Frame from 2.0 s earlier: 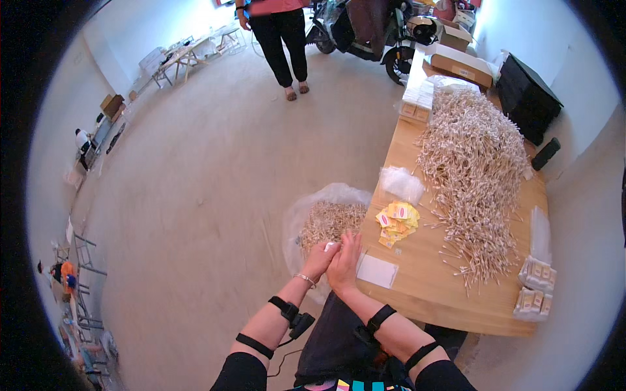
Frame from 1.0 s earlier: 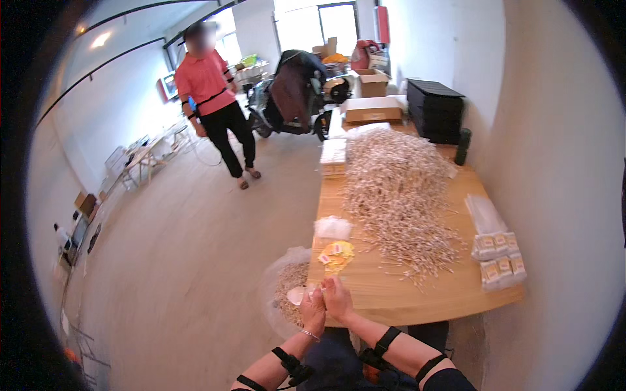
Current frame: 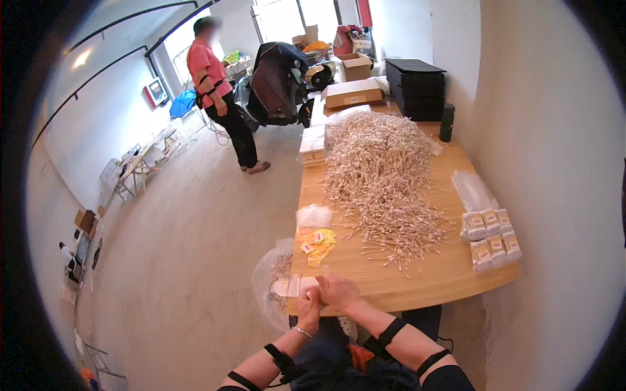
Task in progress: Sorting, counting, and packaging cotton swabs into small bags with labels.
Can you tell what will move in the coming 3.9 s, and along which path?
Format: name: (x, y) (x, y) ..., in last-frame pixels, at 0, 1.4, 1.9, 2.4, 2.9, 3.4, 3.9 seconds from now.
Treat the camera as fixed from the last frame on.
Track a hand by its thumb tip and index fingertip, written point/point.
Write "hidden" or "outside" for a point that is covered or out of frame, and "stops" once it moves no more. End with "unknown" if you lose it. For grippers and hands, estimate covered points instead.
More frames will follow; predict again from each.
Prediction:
filled, labeled bag of cotton swabs: (315, 287) (330, 300) (330, 299) (334, 301) (331, 302) (327, 302) (336, 304)
left hand: (316, 285)/(321, 291) (341, 307)/(345, 302) (341, 306)/(344, 302) (342, 310)/(345, 305) (341, 310)/(343, 305) (339, 309)/(341, 305) (344, 311)/(347, 305)
right hand: (319, 279)/(328, 282) (337, 299)/(334, 296) (338, 299)/(339, 295) (341, 302)/(344, 298) (338, 298)/(340, 295) (335, 298)/(337, 294) (340, 296)/(342, 293)

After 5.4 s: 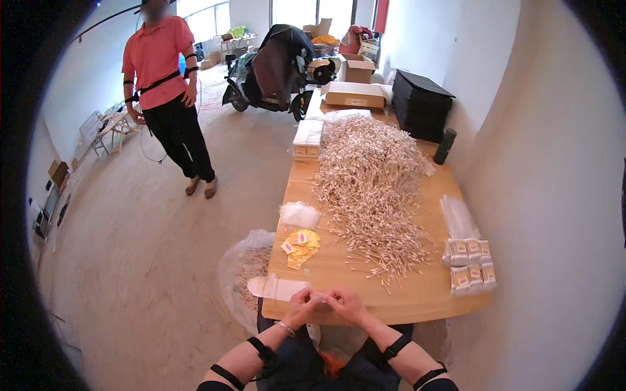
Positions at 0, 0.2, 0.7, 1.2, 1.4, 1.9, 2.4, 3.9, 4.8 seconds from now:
right hand: (326, 298)/(329, 299) (332, 298)/(333, 301) (332, 296)/(332, 296) (330, 301)/(328, 299) (331, 288)/(332, 280) (324, 280)/(321, 255) (331, 302)/(328, 295) (338, 299)/(339, 299) (330, 298)/(332, 294)

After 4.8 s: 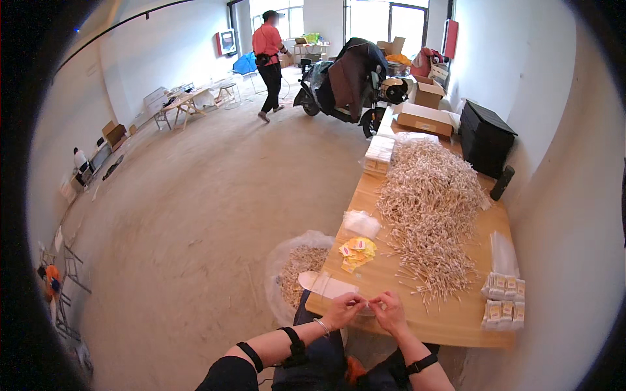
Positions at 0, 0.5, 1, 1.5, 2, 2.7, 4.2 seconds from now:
filled, labeled bag of cotton swabs: (365, 309) (364, 310) (370, 310) (368, 315) (369, 315) (372, 310) (376, 321)

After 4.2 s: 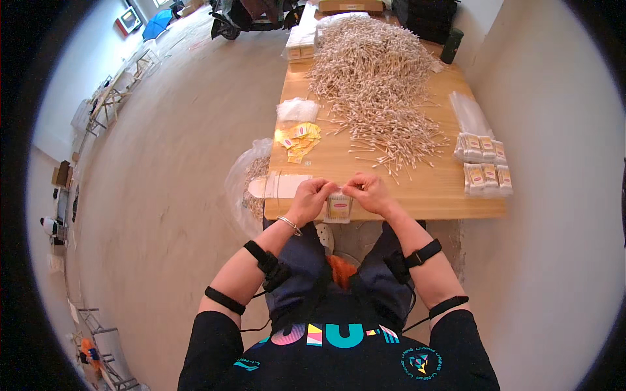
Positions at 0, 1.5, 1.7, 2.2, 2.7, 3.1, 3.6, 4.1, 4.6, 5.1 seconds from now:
filled, labeled bag of cotton swabs: (338, 206) (490, 178) stops
empty clear plastic bag: hidden hidden hidden hidden hidden hidden hidden (319, 118) (301, 152) (282, 173)
left hand: (334, 185)/(335, 189) (320, 197)/(322, 199) (322, 198)/(324, 199) (332, 203)/(334, 203) (337, 206)/(339, 207) (338, 204)/(339, 205) (333, 205)/(334, 203) (339, 207)/(339, 205) (313, 185)/(315, 183) (276, 185)/(279, 186)
right hand: (344, 190)/(347, 189) (492, 189)/(492, 190) (495, 191)/(498, 192) (335, 119)/(337, 116) (315, 123)/(322, 116) (327, 108)/(331, 109) (328, 126)/(330, 124) (318, 124)/(326, 124) (307, 150)/(307, 149) (284, 189)/(291, 188)

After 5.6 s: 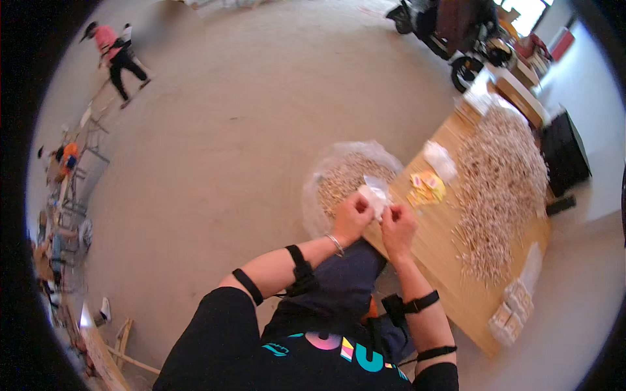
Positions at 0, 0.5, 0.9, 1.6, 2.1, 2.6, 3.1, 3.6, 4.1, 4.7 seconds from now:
empty clear plastic bag: (375, 194) (372, 191) (354, 171) (360, 185) (362, 187) (362, 186) (360, 185) (358, 189) stops
left hand: (375, 208)/(370, 210) (358, 207)/(352, 204) (346, 187)/(347, 194) (361, 205)/(362, 210) (362, 205)/(362, 210) (360, 197)/(362, 204) (361, 196)/(362, 201) (364, 207)/(364, 213) (366, 206)/(363, 212) (357, 198)/(355, 207)
right hand: (387, 209)/(389, 213) (364, 208)/(368, 211) (369, 187)/(372, 188) (383, 195)/(382, 194) (383, 197)/(380, 194) (374, 201)/(380, 193) (375, 193)/(378, 192) (380, 197)/(380, 195) (379, 195)/(379, 195) (385, 201)/(386, 196)

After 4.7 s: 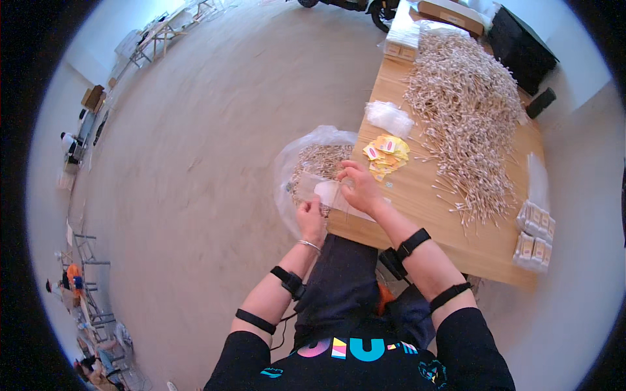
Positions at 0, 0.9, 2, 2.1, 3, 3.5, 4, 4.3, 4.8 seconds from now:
small bunch of cotton swabs: hidden (462, 199) (476, 191) (472, 189) (417, 204) (416, 202) (418, 212) (423, 215) (422, 216)
left hand: (317, 195)/(321, 205) (409, 224)/(421, 202) (413, 217)/(414, 204) (413, 216)/(414, 204) (415, 214)/(418, 198) (415, 216)/(416, 210) (416, 217)/(420, 204) (417, 218)/(420, 207) (414, 219)/(418, 212)
right hand: (344, 186)/(344, 180) (452, 200)/(466, 186) (469, 189)/(476, 177) (463, 190)/(469, 177) (420, 213)/(422, 204) (423, 189)/(427, 185) (423, 210)/(422, 206) (453, 219)/(455, 210) (446, 204)/(446, 203)

